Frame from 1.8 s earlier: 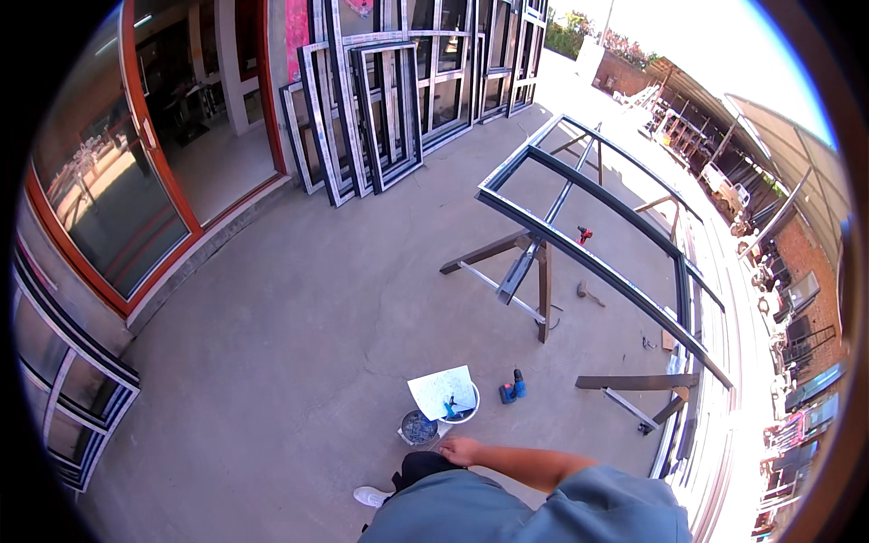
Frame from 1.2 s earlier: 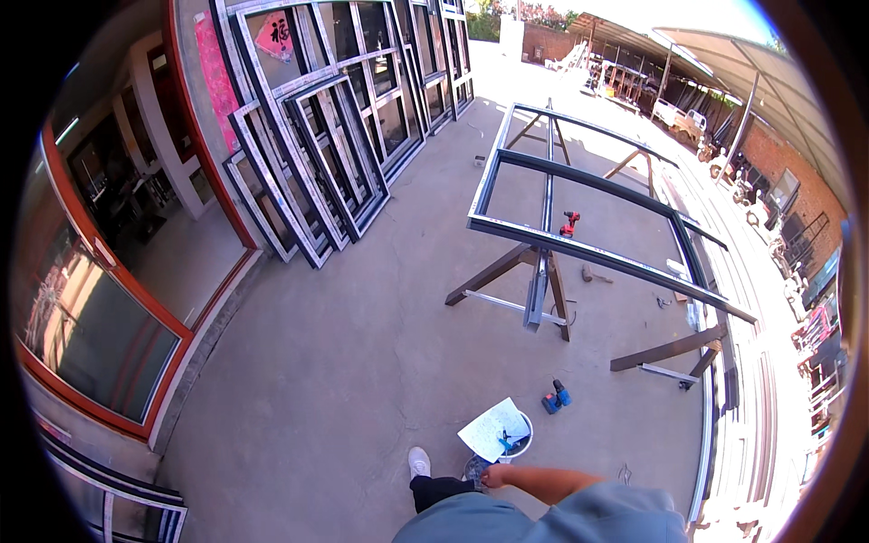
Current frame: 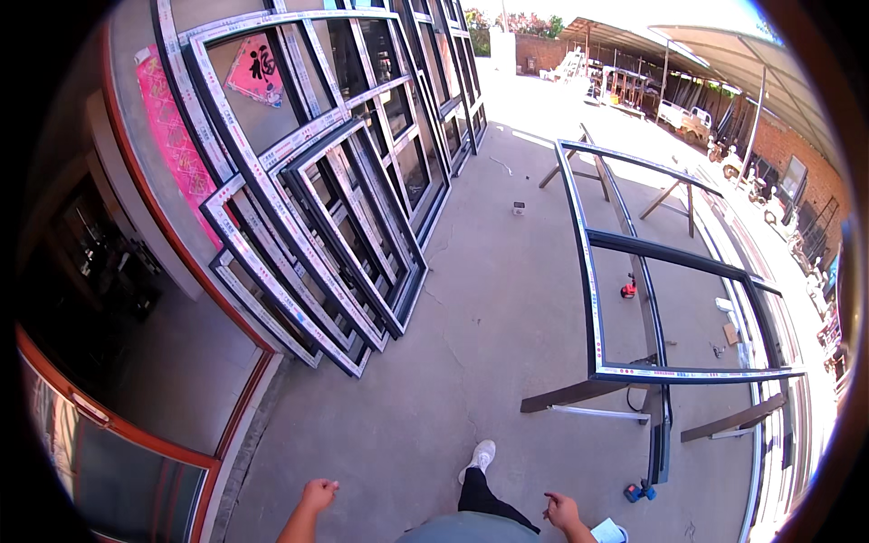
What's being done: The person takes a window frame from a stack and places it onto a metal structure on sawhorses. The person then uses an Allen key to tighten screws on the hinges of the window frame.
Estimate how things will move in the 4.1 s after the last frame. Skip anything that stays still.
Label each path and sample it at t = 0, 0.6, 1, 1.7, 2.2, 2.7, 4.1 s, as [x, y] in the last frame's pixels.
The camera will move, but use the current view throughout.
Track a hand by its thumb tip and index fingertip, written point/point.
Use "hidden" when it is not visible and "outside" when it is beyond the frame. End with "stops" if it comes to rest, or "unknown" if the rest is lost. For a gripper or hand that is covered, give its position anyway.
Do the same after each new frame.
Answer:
small black window sash with hinges: [364, 228] [364, 228] [364, 228] [338, 230] [340, 222] [355, 222] [369, 227]
left hand: [336, 485]/[335, 490] [375, 421]/[377, 423] [382, 305]/[380, 309] [340, 156]/[335, 164] [335, 149]/[336, 153] [365, 148]/[357, 152] [379, 150]/[370, 156]
right hand: [551, 501]/[544, 497] [537, 349]/[532, 347] [525, 329]/[525, 328] [494, 219]/[492, 222] [440, 141]/[439, 142] [376, 112]/[372, 111] [385, 122]/[383, 120]

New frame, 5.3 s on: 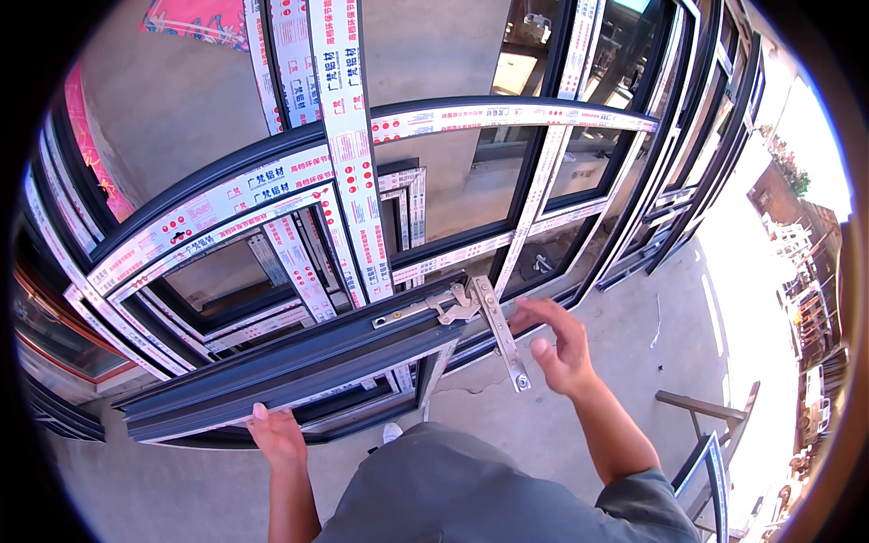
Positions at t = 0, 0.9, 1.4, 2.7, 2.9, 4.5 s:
small black window sash with hinges: [319, 373] [323, 375] [326, 361] [331, 395] [361, 418] outside
left hand: [251, 406]/[250, 380] [234, 402]/[235, 372] [219, 394]/[228, 367] [176, 447]/[188, 406] [174, 475]/[181, 429] unknown
right hand: [524, 341]/[520, 306] [536, 295]/[533, 263] [514, 270]/[506, 249] [443, 383]/[459, 358] [492, 402]/[510, 382] outside

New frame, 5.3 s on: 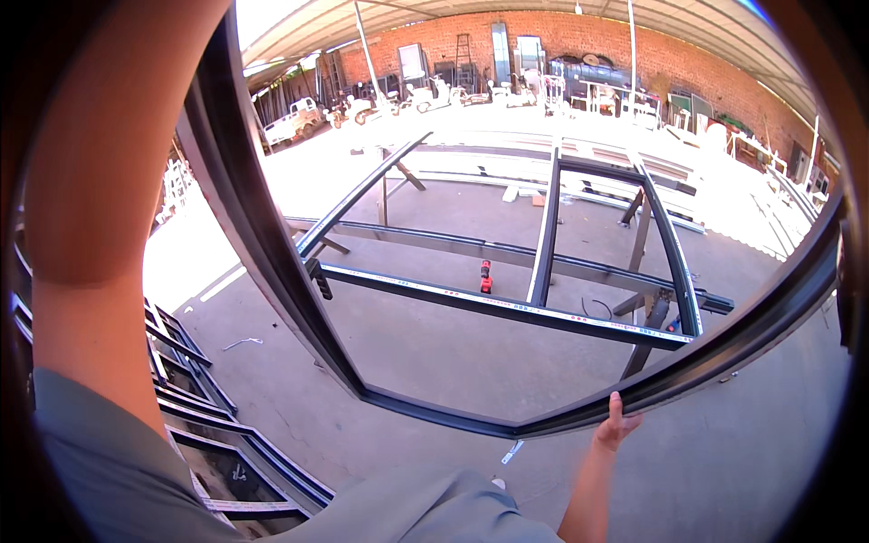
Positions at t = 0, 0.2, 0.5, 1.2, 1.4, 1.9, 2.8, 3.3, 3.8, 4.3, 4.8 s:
small black window sash with hinges: [523, 204] [547, 175] [535, 150] [462, 120] [449, 122] [495, 144] [507, 210] [507, 213] [498, 247] [516, 224] [514, 230]
right hand: [611, 395]/[627, 383] [655, 382]/[672, 374] [707, 339]/[721, 330] [635, 46]/[662, 66] [598, 79]/[623, 77] [573, 137]/[581, 130] [563, 221]/[570, 219] [560, 228]/[568, 224] [563, 233]/[574, 231] [557, 318]/[567, 303] [548, 309]/[562, 302]

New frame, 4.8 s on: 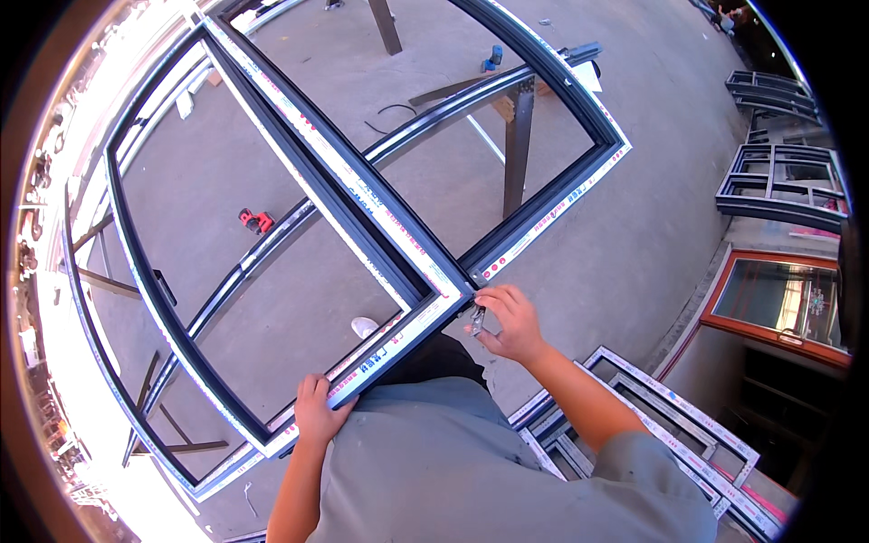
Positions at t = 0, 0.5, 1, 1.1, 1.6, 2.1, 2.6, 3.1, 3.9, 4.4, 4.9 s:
small black window sash with hinges: [265, 238] [270, 279] [261, 280] [263, 279] [266, 274] [254, 270] [228, 237] [229, 207] [216, 201] [214, 200] [243, 230]
left hand: [353, 399]/[331, 386] [355, 395]/[334, 381] [353, 403]/[331, 389] [352, 404]/[331, 390] [351, 408]/[329, 394] [354, 408]/[331, 394] [352, 413]/[333, 397] [193, 351]/[188, 355] [181, 357]/[174, 350] [174, 348]/[169, 341] [179, 345]/[179, 342]
right hand: [472, 325]/[482, 301] [471, 314]/[484, 297] [520, 279]/[510, 273] [527, 269]/[513, 265] [531, 254]/[513, 255] [510, 258]/[534, 241] [356, 229]/[383, 174] [360, 222]/[385, 174] [343, 206]/[365, 172] [336, 192]/[358, 165] [343, 184]/[363, 157]

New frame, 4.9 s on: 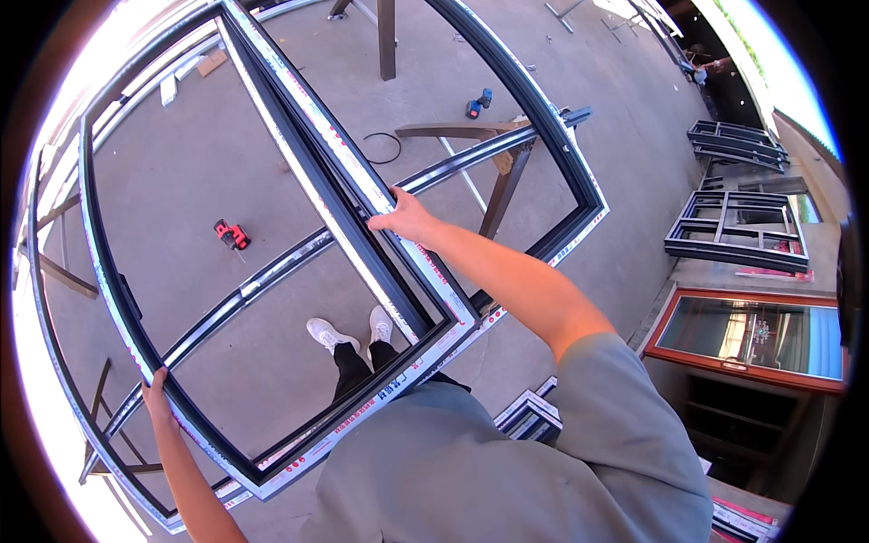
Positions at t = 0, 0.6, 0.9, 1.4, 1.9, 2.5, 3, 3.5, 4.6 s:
small black window sash with hinges: [251, 251] [262, 250] [263, 258] [255, 286] [246, 299] [241, 296] [180, 247] [166, 229] [302, 259]
left hand: [160, 366]/[157, 362] [155, 366]/[152, 363] [135, 371]/[132, 373] [91, 370]/[90, 377] [78, 374]/[77, 379] [68, 376]/[67, 380] [63, 382]/[52, 368] [65, 387]/[50, 375] [67, 381]/[78, 388]
right hand: [372, 224]/[386, 197] [379, 221]/[390, 194] [378, 219]/[381, 202] [371, 219]/[369, 212] [349, 231]/[349, 226] [349, 232]/[351, 221] [353, 210]/[351, 201] [341, 221]/[337, 191] [483, 326]/[473, 299]

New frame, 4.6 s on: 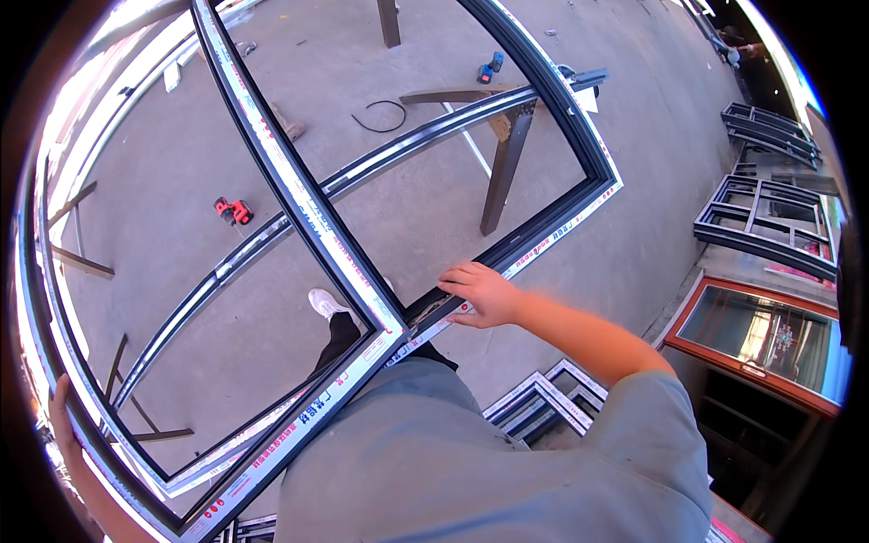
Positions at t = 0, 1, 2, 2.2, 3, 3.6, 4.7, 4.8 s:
small black window sash with hinges: [176, 271] [202, 263] [209, 259] [206, 256] [205, 240] [174, 104] stops
left hand: [63, 372]/[74, 376] [113, 348]/[119, 353] [126, 343]/[131, 349] [138, 342]/[143, 348] [155, 326]/[124, 320] [491, 317]/[490, 290] [627, 165]/[619, 158] [628, 160]/[616, 152]
right hand: [452, 314]/[442, 284] [459, 316]/[454, 292] [463, 313]/[464, 295] [466, 312]/[465, 292] [460, 314]/[462, 290] [564, 368]/[562, 361] [609, 313]/[605, 312] [618, 290]/[614, 288]

